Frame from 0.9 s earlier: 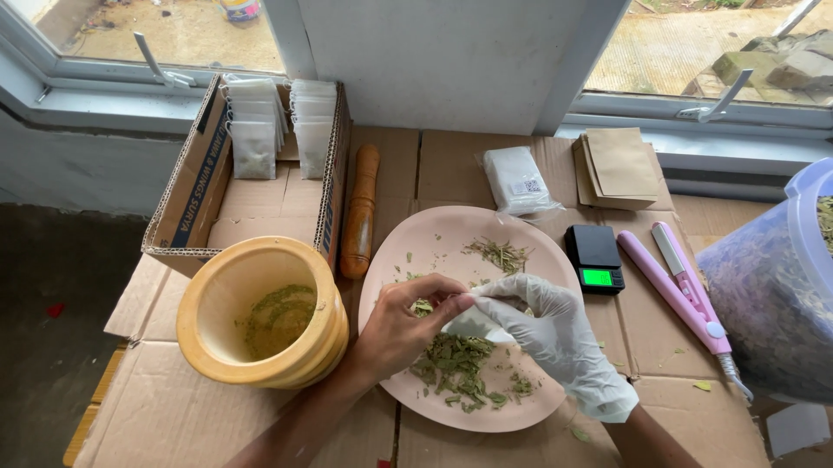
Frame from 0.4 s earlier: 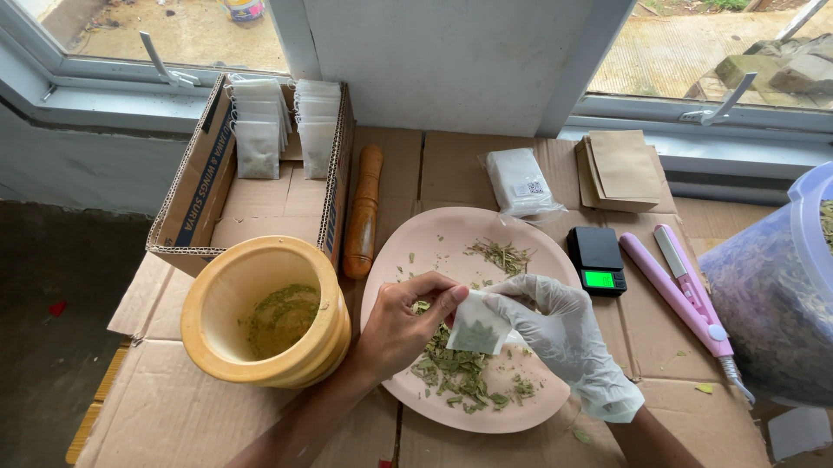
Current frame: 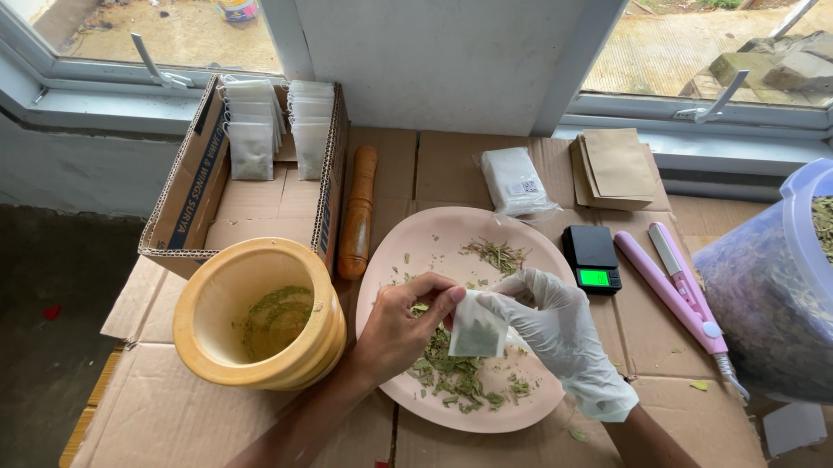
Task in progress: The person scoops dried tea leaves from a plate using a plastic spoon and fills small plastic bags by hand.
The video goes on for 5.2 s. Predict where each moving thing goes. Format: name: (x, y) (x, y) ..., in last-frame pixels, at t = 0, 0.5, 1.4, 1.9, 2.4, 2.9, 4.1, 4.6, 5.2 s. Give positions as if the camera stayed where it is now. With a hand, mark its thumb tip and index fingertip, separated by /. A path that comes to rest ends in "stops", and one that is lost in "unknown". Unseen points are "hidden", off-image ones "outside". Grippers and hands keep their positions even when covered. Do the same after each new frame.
small white tea bag filled with leaves: (478, 326) (471, 320) (482, 313) (592, 251) (611, 231) (608, 234) (601, 235) (405, 163) (257, 153)
left hand: (460, 298)/(466, 298) (460, 290)/(465, 291) (473, 322)/(471, 268) (572, 262)/(566, 214) (587, 224)/(594, 194) (597, 230)/(597, 193) (573, 247)/(577, 182) (394, 141)/(400, 141) (241, 160)/(236, 112)
right hand: (482, 297)/(488, 303) (479, 297)/(487, 286) (484, 291)/(485, 265) (594, 220)/(599, 189) (612, 210)/(623, 183) (620, 211)/(628, 183) (606, 221)/(608, 181) (410, 158)/(405, 122) (260, 145)/(256, 139)

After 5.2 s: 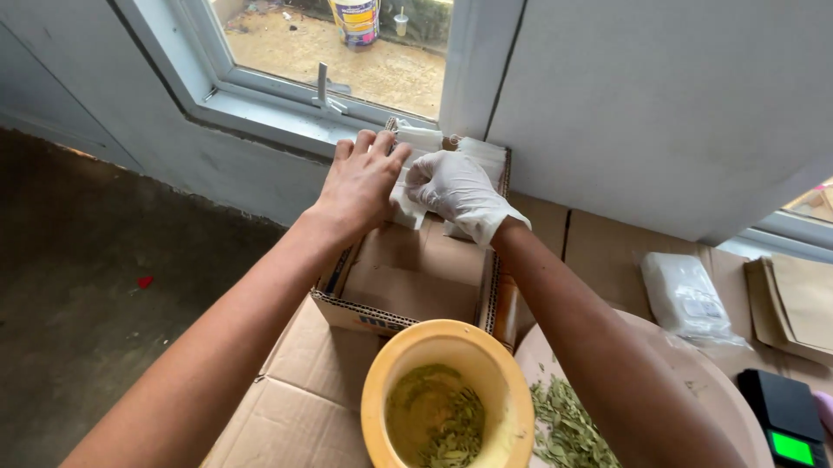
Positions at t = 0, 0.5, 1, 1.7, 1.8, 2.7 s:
left hand: (390, 206)/(401, 161) (376, 207)/(414, 129) (386, 207)/(410, 128) (383, 208)/(401, 136) (383, 212)/(400, 136) (677, 297)/(676, 306)
right hand: (413, 195)/(409, 189) (417, 213)/(416, 214) (415, 211)/(418, 212) (421, 201)/(423, 193) (422, 199)/(423, 190) (753, 334)/(734, 324)

